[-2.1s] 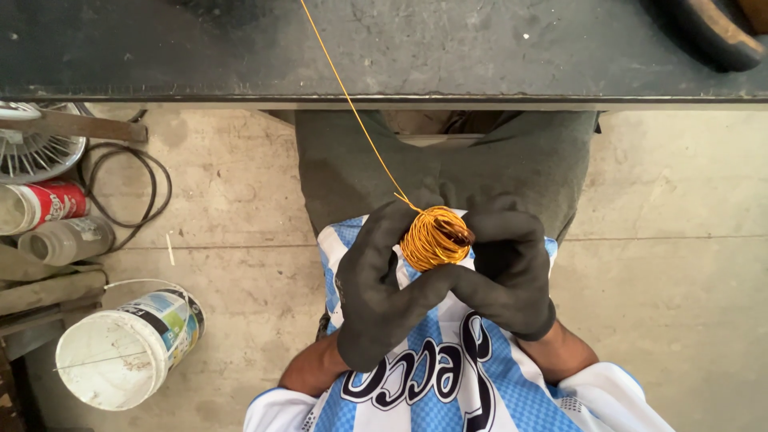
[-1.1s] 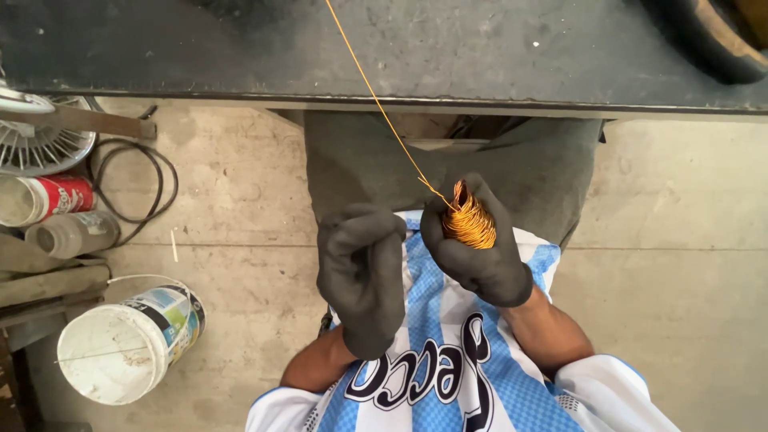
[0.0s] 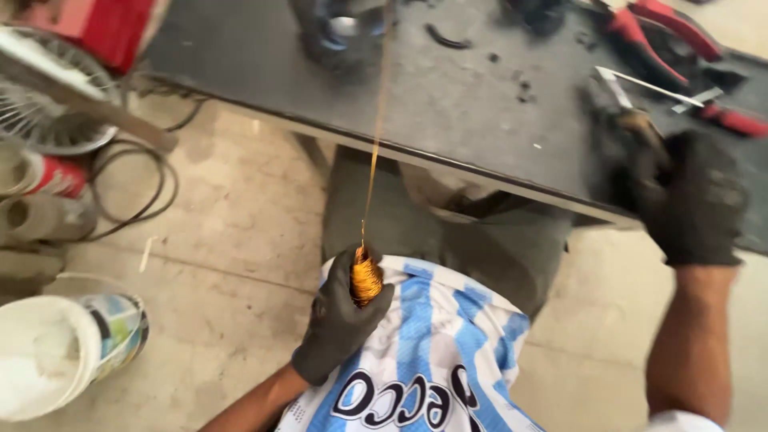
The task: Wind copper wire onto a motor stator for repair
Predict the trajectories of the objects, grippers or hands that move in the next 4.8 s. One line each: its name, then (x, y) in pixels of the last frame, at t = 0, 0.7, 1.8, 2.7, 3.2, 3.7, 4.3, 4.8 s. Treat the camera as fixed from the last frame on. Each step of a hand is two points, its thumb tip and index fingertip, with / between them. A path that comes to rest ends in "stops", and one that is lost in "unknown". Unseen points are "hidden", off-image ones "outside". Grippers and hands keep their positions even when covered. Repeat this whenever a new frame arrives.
coiled copper wire bundle: (366, 277) (357, 292) (349, 294) (344, 307) (351, 306) (373, 303) (349, 284) (335, 266)
diagonal cutters with orange-black handles: (640, 130) (444, 253) (421, 262) (430, 256) (506, 253) (607, 134) (603, 126) (603, 126)
copper wire strand: (379, 126) (390, 139) (383, 139) (379, 141) (387, 131) (396, 121) stops
left hand: (387, 293)/(372, 255) (380, 315)/(384, 286) (360, 317)/(378, 293) (357, 326)/(366, 296) (369, 323)/(375, 303) (391, 309)/(396, 294) (369, 277)/(365, 271) (355, 260)/(351, 253)
right hand: (644, 157)/(657, 164) (462, 275)/(452, 275) (424, 279)/(429, 263) (441, 271)/(423, 245) (526, 279)/(512, 229) (604, 164)/(634, 108) (418, 236)/(412, 212) (387, 247)/(387, 235)

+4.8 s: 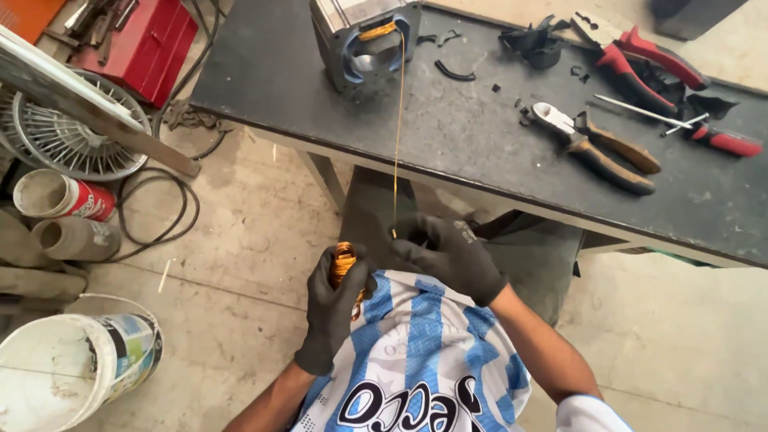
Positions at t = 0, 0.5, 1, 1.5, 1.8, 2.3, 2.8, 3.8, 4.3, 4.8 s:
coiled copper wire bundle: (346, 269) (353, 268) (381, 209) (377, 211) (382, 210) (388, 213) (393, 214) (387, 217) (393, 224) (390, 228)
copper wire strand: (398, 134) (401, 131) (404, 125) (408, 115) (404, 122) (402, 131) stops
left hand: (365, 263)/(361, 257) (376, 265)/(365, 242) (406, 212)/(403, 189) (409, 204)/(409, 199) (410, 199)/(409, 197) (400, 183)/(404, 183) (422, 205)/(420, 209) (417, 207)/(415, 208) (412, 210)/(414, 218) (407, 205)/(406, 206)
right hand: (395, 249)/(395, 239) (419, 233)/(414, 227) (412, 231)/(423, 219) (419, 218)/(416, 212) (429, 220)/(405, 235) (419, 234)/(428, 268) (420, 228)/(436, 255) (408, 236)/(403, 238) (429, 234)/(419, 250) (416, 235)/(407, 255)

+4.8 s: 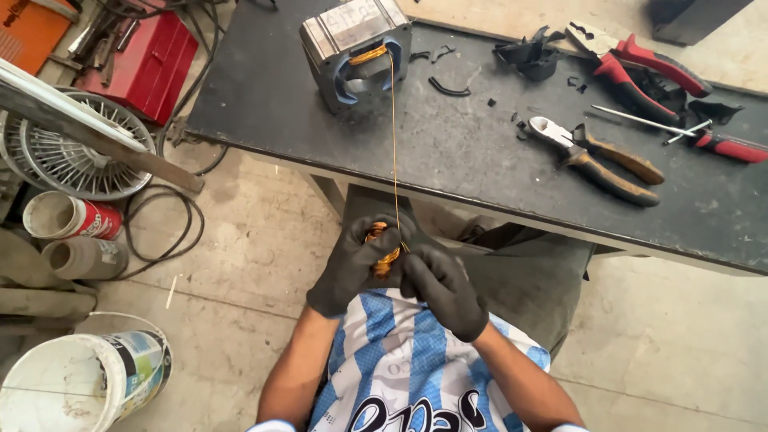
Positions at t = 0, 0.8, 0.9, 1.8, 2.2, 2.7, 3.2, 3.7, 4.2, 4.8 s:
coiled copper wire bundle: (383, 246) (390, 236) (392, 234) (396, 249) (374, 239) (377, 240) (365, 220) (376, 191) (376, 209) (379, 207)
copper wire strand: (395, 146) (401, 144) (401, 142) (396, 137) (396, 126) (395, 126) (403, 124) (403, 118) (395, 122) (394, 125)
left hand: (398, 223)/(398, 223) (416, 222)/(412, 229) (415, 222)/(413, 226) (410, 225)/(405, 226) (403, 224)/(398, 222) (403, 225)/(403, 222) (395, 203)/(392, 201) (410, 179)/(407, 180) (405, 175)/(407, 175) (401, 175)/(401, 177)
right hand: (407, 255)/(400, 274) (419, 253)/(408, 270) (414, 252)/(405, 270) (411, 206)/(407, 208) (390, 200)/(397, 179) (395, 204)/(394, 191) (406, 201)/(407, 196) (404, 200)/(403, 202) (411, 197)/(412, 216) (404, 204)/(409, 207)

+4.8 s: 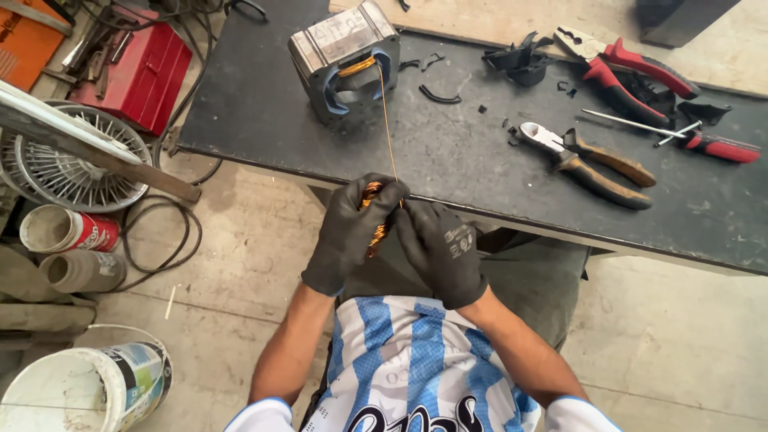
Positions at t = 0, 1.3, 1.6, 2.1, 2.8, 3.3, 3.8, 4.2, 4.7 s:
coiled copper wire bundle: (374, 216) (382, 217) (377, 224) (361, 224) (342, 224) (345, 217) (338, 209) (335, 205) (341, 212)
copper wire strand: (389, 134) (384, 129) (386, 128) (381, 121) stops
left hand: (396, 183)/(396, 186) (405, 183)/(396, 183) (394, 183)/(386, 185) (373, 184)/(367, 187) (367, 193)/(358, 189) (382, 195)/(361, 176) (368, 189)/(359, 183) (369, 185)/(362, 177) (376, 191)/(359, 186)
right hand: (398, 213)/(404, 216) (416, 181)/(413, 188) (402, 177)/(402, 188) (369, 173)/(356, 178) (371, 186)/(368, 182) (368, 163)/(359, 168) (374, 154)/(366, 165) (370, 152)/(363, 167) (373, 148)/(366, 171)

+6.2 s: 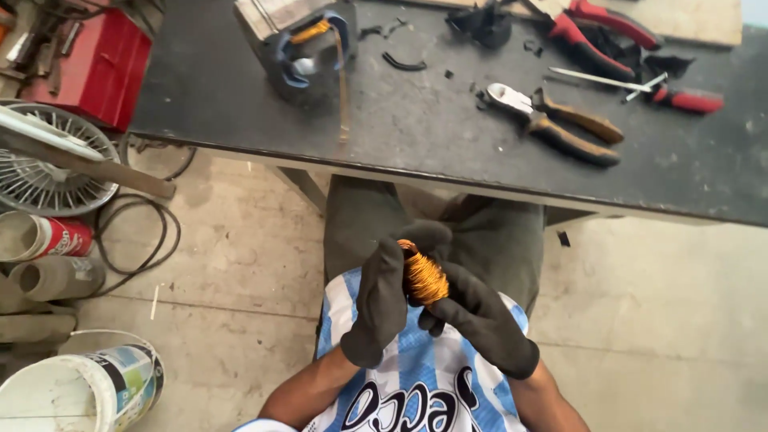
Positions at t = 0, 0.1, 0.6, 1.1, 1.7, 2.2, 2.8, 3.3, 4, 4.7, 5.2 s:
coiled copper wire bundle: (424, 275) (443, 278) (467, 259) (439, 250) (432, 245) (437, 253) (441, 255) (439, 257) (448, 260) (460, 235) (460, 247)
left hand: (391, 244)/(433, 238) (408, 251)/(444, 233) (475, 260)/(472, 230) (476, 258)/(471, 254) (467, 273)/(471, 229) (463, 275)/(467, 235) (465, 268)/(461, 218) (448, 291)/(449, 228) (447, 267)/(446, 225) (469, 253)/(460, 254) (468, 267)/(453, 259)
right hand: (440, 306)/(422, 271) (464, 303)/(446, 274) (481, 290)/(490, 273) (479, 288)/(459, 326) (452, 301)/(448, 322) (450, 283)/(453, 298) (467, 272)/(464, 269) (463, 270)/(464, 248) (484, 266)/(489, 260) (481, 259)/(492, 250) (493, 281)/(481, 282)

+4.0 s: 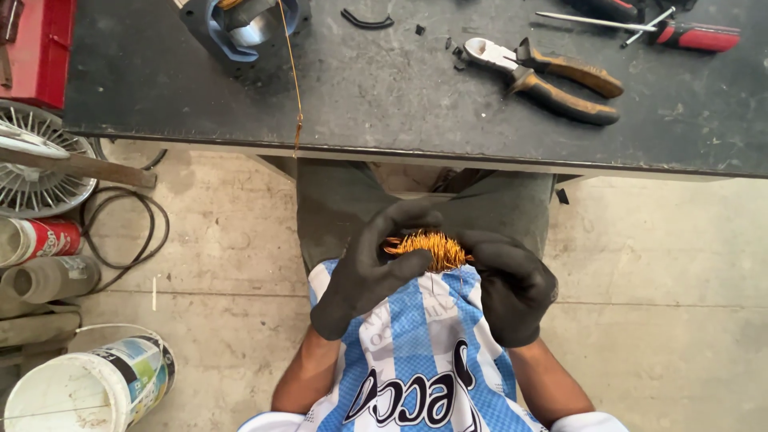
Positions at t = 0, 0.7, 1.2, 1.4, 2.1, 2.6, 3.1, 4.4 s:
coiled copper wire bundle: (430, 250) (439, 223) (439, 238) (453, 242) (433, 234) (433, 224) (433, 227) (417, 240)
left hand: (428, 259)/(426, 210) (449, 245)/(438, 248) (446, 263)/(429, 255) (401, 293)/(390, 242) (428, 258)/(424, 191) (384, 225)/(401, 184) (411, 231)/(402, 211) (366, 225)/(363, 186)
right hand: (468, 254)/(473, 247) (465, 245)/(476, 237) (478, 270)/(465, 272) (494, 255)/(489, 265) (452, 260)/(442, 260) (453, 271)/(460, 270) (450, 266)/(460, 275) (459, 253)/(453, 243)

